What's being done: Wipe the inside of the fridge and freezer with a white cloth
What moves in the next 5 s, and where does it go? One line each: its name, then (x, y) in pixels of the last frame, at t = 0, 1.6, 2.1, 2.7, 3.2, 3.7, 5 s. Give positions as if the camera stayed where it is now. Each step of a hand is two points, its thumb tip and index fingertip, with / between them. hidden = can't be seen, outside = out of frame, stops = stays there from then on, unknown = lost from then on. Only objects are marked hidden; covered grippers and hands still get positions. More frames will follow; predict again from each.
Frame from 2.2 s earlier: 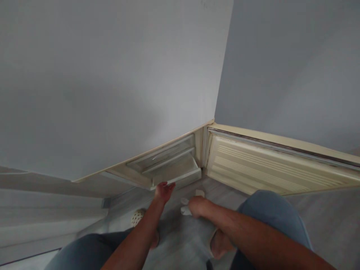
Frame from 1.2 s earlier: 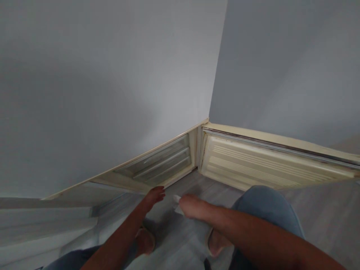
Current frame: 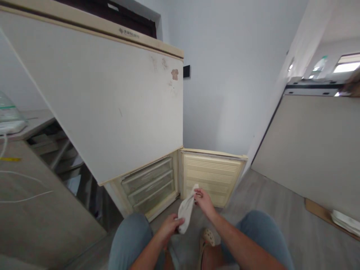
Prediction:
white cloth: (187, 210) (213, 211) (203, 209) (194, 201) (198, 205) (203, 210) (200, 206)
left hand: (187, 218)/(182, 218) (207, 217)/(209, 208) (200, 189)/(200, 190) (190, 187)/(192, 189) (184, 201)/(178, 203) (186, 217)/(186, 210) (207, 204)/(202, 204)
right hand: (191, 192)/(193, 191) (217, 192)/(214, 185) (222, 220)/(215, 222) (207, 209)/(203, 204) (220, 199)/(219, 197) (224, 209)/(221, 203) (202, 220)/(200, 216)

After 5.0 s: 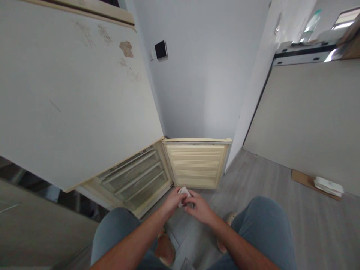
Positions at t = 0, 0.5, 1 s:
white cloth: (183, 196) (185, 202) (184, 212)
left hand: (189, 193)/(187, 193) (178, 200)/(178, 195) (187, 197)/(184, 201)
right hand: (185, 209)/(183, 206) (193, 202)/(189, 204) (191, 209)/(189, 205)

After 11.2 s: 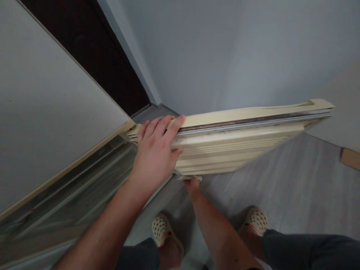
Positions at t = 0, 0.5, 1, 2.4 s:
white cloth: hidden hidden (295, 138) outside
cream ribbed freezer door: (222, 144) (223, 145) (225, 164) (178, 265)
left hand: (181, 148)/(188, 115) (181, 147)/(186, 117) (178, 148)/(183, 117) outside

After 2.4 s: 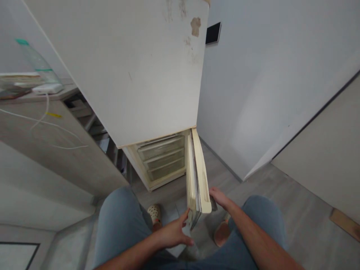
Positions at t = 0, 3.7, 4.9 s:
white cloth: (213, 203) (170, 130) (91, 24)
cream ribbed freezer door: (197, 178) (145, 139) hidden
left hand: (193, 250)/(190, 209) outside outside
right hand: (205, 192)/(210, 199) (174, 118)/(170, 120) (84, 15)/(83, 18)

